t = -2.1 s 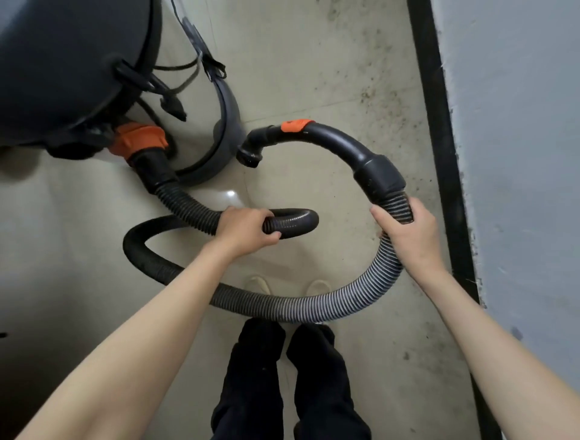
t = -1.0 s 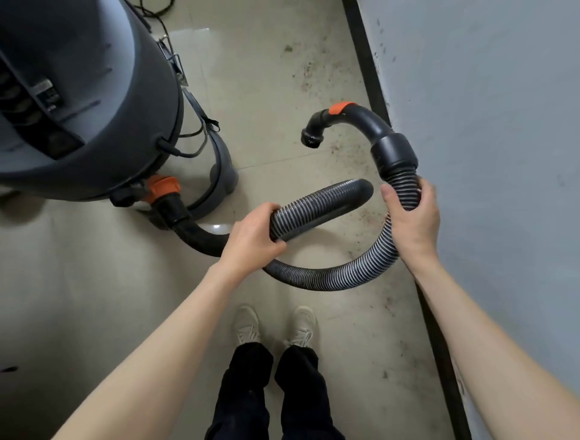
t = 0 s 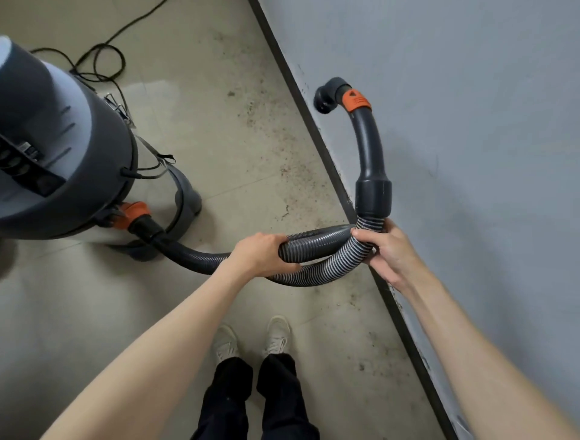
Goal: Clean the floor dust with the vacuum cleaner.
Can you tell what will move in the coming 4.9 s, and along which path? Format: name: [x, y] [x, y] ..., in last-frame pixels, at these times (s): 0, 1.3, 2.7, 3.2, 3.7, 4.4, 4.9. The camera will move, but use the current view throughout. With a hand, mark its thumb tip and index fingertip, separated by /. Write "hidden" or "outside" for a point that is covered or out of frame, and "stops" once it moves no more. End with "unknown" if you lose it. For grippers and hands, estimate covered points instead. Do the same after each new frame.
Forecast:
ribbed vacuum hose with black and orange handle: [373, 196] [367, 197] [258, 107] [243, 113] outside hidden hidden
left hand: [300, 264]/[283, 251] [291, 276]/[287, 263] [297, 10]/[288, 43] [272, 163]/[271, 152] unknown
right hand: [349, 233]/[355, 217] [336, 211]/[337, 216] [307, 128]/[288, 127] outside unknown

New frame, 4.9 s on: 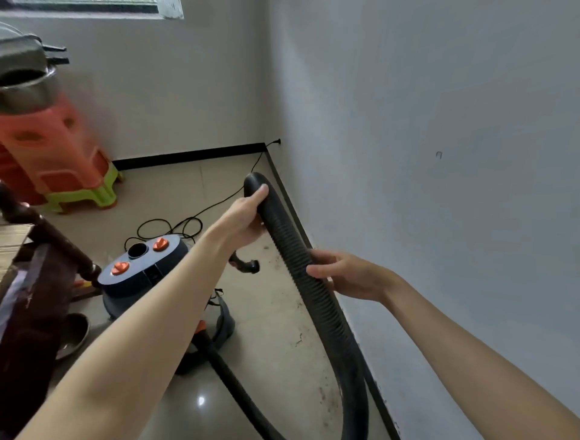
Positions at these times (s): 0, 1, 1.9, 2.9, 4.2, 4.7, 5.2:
ribbed vacuum hose with black and orange handle: [276, 222] [224, 142] [251, 107] [237, 147] [186, 202] [176, 203] [167, 203]
gray vacuum canister with orange knobs: [150, 286] [150, 286] [150, 286] [150, 286] [153, 274] [128, 261] [101, 250]
left hand: [270, 188]/[274, 202] [186, 170]/[203, 191] [271, 153]/[266, 147] [212, 138]/[216, 141] [165, 249]/[147, 262] [145, 242]/[128, 253] [120, 241]/[100, 248]
right hand: [302, 267]/[284, 258] [230, 167]/[228, 171] [276, 119]/[275, 136] [222, 127]/[227, 137] [156, 206]/[169, 205] [147, 206]/[160, 204] [138, 204]/[152, 206]

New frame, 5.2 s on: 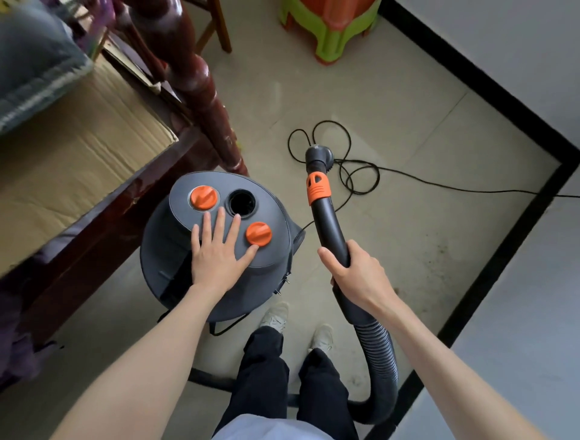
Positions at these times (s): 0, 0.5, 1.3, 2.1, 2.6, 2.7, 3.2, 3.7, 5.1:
ribbed vacuum hose with black and orange handle: [354, 302] [414, 344] [458, 287] [401, 271] [405, 279] [406, 282] [424, 287] [416, 289] [415, 295]
gray vacuum canister with orange knobs: [220, 247] [232, 250] [232, 250] hidden hidden hidden hidden hidden hidden
left hand: [254, 244]/[233, 215] [318, 228]/[302, 189] [476, 244]/[460, 240] [428, 246]/[423, 242] [437, 257]/[432, 252] [438, 260]/[433, 255] [461, 272]/[454, 266] [453, 275]/[445, 273] [455, 282]/[449, 281]
right hand: [318, 246]/[335, 259] [393, 273]/[400, 291] [467, 257]/[466, 269] [412, 250]/[409, 258] [416, 263]/[414, 269] [415, 266]/[413, 271] [430, 277]/[432, 283] [420, 280]/[420, 287] [431, 288]/[420, 292]

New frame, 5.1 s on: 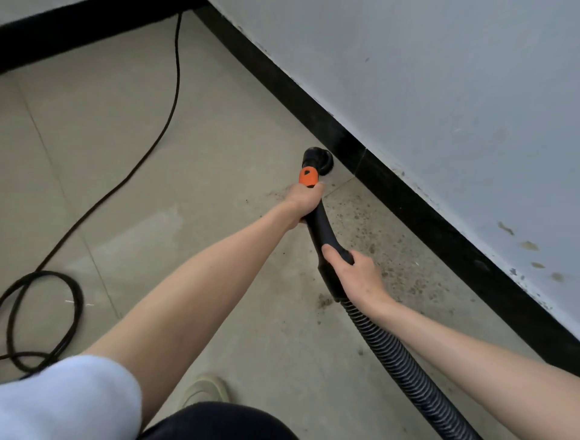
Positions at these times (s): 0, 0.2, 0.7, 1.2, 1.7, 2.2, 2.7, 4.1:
ribbed vacuum hose with black and orange handle: [335, 275] [337, 278] [256, 321] [304, 339] [351, 308] [355, 290] [352, 304] [333, 346]
left hand: [321, 183]/[316, 194] [317, 187]/[313, 197] [195, 236]/[187, 244] [258, 236]/[253, 241] [320, 207]/[318, 219] [344, 188]/[338, 202] [344, 198]/[336, 211] [273, 247]/[258, 254]
right hand: [323, 242]/[329, 266] [320, 246]/[330, 268] [225, 298]/[241, 315] [278, 305]/[295, 324] [335, 273]/[348, 296] [349, 254]/[360, 279] [345, 267]/[357, 289] [335, 388]/[347, 363]

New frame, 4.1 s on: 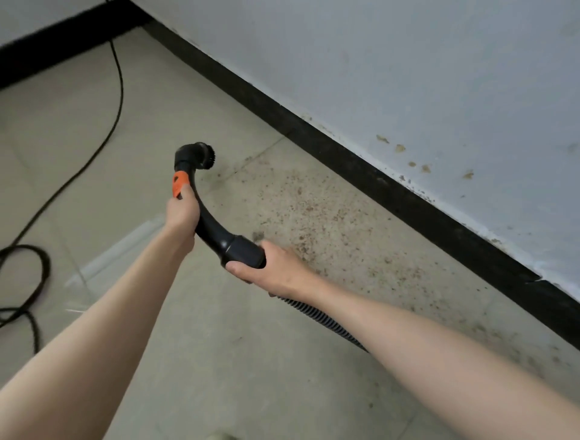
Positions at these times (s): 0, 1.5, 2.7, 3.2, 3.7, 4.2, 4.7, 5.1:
ribbed vacuum hose with black and orange handle: [245, 255] [287, 234] [296, 255] [323, 240] [289, 249] [247, 337] [302, 388] [298, 396]
left hand: [184, 179]/[184, 196] [262, 166]/[261, 177] [239, 192]/[241, 202] [294, 161]/[299, 179] [247, 174]/[249, 188] [166, 262]/[173, 277] [206, 297]/[206, 310] [229, 278]/[234, 288]
right hand: [223, 264]/[251, 260] [268, 234]/[294, 245] [275, 259]/[301, 262] [307, 237]/[331, 252] [274, 249]/[297, 263] [223, 359]/[259, 347] [253, 387]/[286, 386] [247, 370]/[275, 382]

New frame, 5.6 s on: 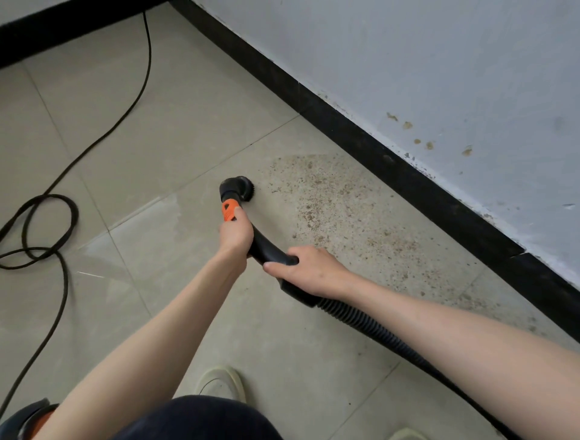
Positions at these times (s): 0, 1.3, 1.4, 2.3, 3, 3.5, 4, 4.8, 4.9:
ribbed vacuum hose with black and orange handle: [299, 285] [298, 243] [300, 246] [315, 254] [322, 254] [334, 308] [339, 238] [373, 312] [370, 313]
left hand: [237, 206]/[238, 221] [266, 162]/[261, 179] [268, 164]/[263, 181] [290, 169]/[280, 182] [303, 167]/[293, 181] [315, 203]/[305, 215] [328, 154]/[324, 171] [370, 204]/[353, 212] [371, 204]/[354, 212]
right hand: [260, 260]/[284, 276] [273, 209]/[289, 229] [275, 213]/[291, 232] [294, 217]/[304, 237] [301, 216]/[312, 237] [312, 265]/[324, 285] [323, 199]/[328, 220] [362, 261]/[371, 285] [359, 263]/[368, 287]

